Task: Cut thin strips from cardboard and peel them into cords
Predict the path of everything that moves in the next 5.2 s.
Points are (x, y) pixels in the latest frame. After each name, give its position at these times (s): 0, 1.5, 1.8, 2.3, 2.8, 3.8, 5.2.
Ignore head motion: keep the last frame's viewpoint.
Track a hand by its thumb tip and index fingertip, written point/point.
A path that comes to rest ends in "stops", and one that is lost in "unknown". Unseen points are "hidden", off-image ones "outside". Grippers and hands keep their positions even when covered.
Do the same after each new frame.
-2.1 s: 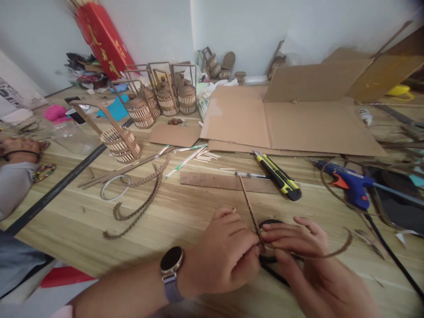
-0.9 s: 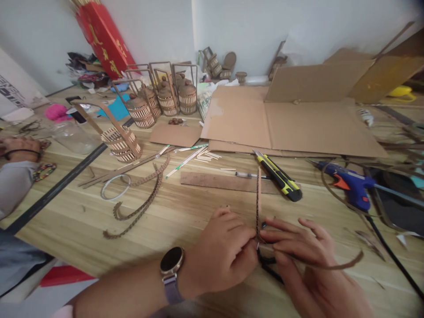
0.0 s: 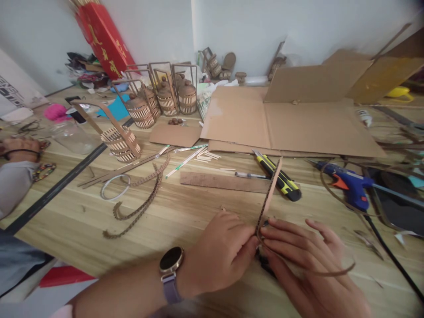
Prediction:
thin corrugated cardboard strip: (258, 230) (232, 197) (223, 188) (216, 184) (229, 194) (233, 196) (239, 202)
black-handled scissors: (264, 256) (262, 252) (262, 252) (277, 236) (275, 230) (274, 231) (284, 242)
left hand: (254, 236)/(247, 255) (232, 200)/(237, 218) (224, 189)/(228, 208) (217, 186)/(222, 203) (228, 195)/(231, 214) (232, 198)/(234, 217) (236, 206)/(236, 227)
right hand: (269, 245)/(262, 245) (263, 241)/(256, 229) (278, 250)/(254, 229) (284, 246)/(272, 228) (268, 239)/(256, 206) (272, 238)/(257, 206) (269, 247)/(255, 221)

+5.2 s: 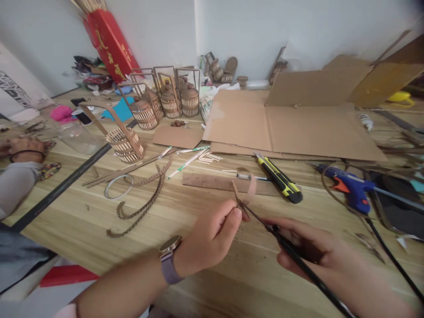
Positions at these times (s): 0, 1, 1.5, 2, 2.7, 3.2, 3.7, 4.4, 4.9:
thin corrugated cardboard strip: (240, 202) (266, 238) (266, 238) (269, 242) (260, 233) (261, 235) (258, 231) (262, 229) (262, 232)
black-handled scissors: (285, 242) (267, 255) stops
left hand: (238, 207)/(238, 227) (262, 246)/(254, 263) (265, 248)/(259, 255) (271, 257)/(267, 263) (265, 243)/(259, 256) (259, 243)/(261, 259) (262, 241)/(255, 254) (262, 239)/(257, 244) (262, 241)/(259, 250)
right hand: (270, 248)/(256, 222) (271, 251)/(267, 236) (276, 245)/(270, 245) (275, 246)/(276, 255) (274, 246)/(265, 245) (277, 245)/(271, 246) (276, 249)/(269, 250) (278, 247)/(273, 247) (275, 249)/(271, 241)

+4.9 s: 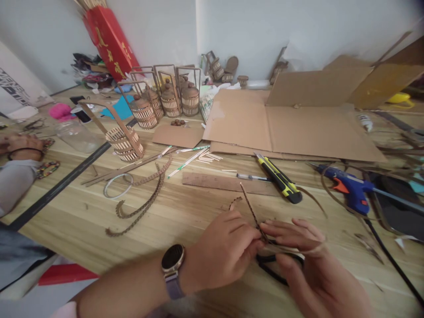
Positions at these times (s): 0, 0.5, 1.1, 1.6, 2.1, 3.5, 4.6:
thin corrugated cardboard strip: (262, 232) (261, 233) (267, 240) (264, 234) stops
left hand: (262, 241)/(259, 250) (270, 249)/(264, 255) (283, 263)/(267, 254) (259, 242)/(257, 252) (262, 243)/(259, 254) (259, 243)/(258, 256) (266, 248)/(263, 261)
right hand: (274, 249)/(271, 241) (271, 242)/(269, 245) (273, 246)/(269, 245) (271, 248)/(263, 246) stops

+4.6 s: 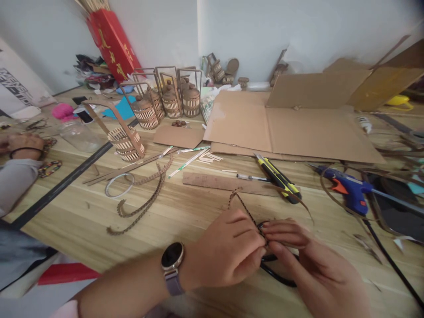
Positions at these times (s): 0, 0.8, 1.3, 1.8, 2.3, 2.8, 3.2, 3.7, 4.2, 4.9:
left hand: (264, 246)/(262, 259) (261, 241)/(259, 250) (251, 239)/(251, 254) (261, 241)/(253, 252) (252, 232)/(250, 247) (254, 236)/(256, 250) (260, 240)/(257, 252) (258, 238)/(253, 251) (252, 239)/(248, 256) (255, 234)/(255, 247)
right hand: (268, 241)/(264, 244) (277, 248)/(269, 248) (271, 246)/(263, 246) (274, 245)/(268, 246) (274, 246)/(264, 243) (278, 243)/(271, 241) (274, 246)/(270, 244) (271, 251)/(261, 246) stops

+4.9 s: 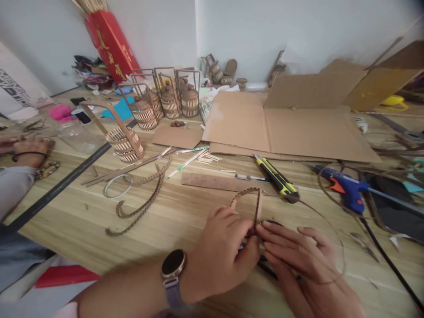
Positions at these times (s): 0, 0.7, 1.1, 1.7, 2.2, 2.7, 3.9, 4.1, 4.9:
thin corrugated cardboard strip: (254, 229) (255, 227) (258, 228) (229, 184) (227, 190) (231, 194) (232, 194) (227, 188) (257, 220)
black-handled scissors: (264, 257) (264, 257) (264, 257) (259, 250) (287, 230) (273, 232) (275, 236) (283, 233) (266, 252)
left hand: (254, 234)/(254, 246) (248, 232)/(247, 248) (252, 233)/(248, 251) (226, 187)/(230, 205) (225, 189)/(226, 207) (229, 194)/(231, 212) (231, 200)/(226, 219) (226, 195)/(230, 210) (253, 226)/(249, 242)
right hand: (271, 252)/(262, 251) (275, 249)/(265, 248) (258, 256)/(262, 239) (277, 250)/(253, 235) (280, 246)/(269, 206) (274, 239)/(258, 208) (263, 243)/(251, 219) (274, 241)/(264, 217) (267, 237)/(265, 221)

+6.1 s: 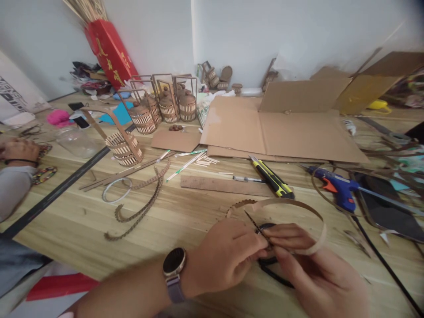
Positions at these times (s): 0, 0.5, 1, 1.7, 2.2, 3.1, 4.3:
thin corrugated cardboard strip: (264, 236) (259, 231) (260, 234) (257, 229) (261, 236) (267, 241) (259, 231)
left hand: (264, 252)/(261, 258) (261, 238)/(254, 248) (256, 241)/(253, 255) (259, 236)/(252, 249) (268, 250)/(255, 252) (270, 258)/(262, 260) (256, 238)/(253, 245)
right hand: (272, 241)/(266, 248) (269, 241)/(261, 241) (268, 241)/(262, 244) (269, 245)/(260, 240) (268, 245)/(262, 239) (272, 242)/(271, 251) (267, 239)/(265, 244)

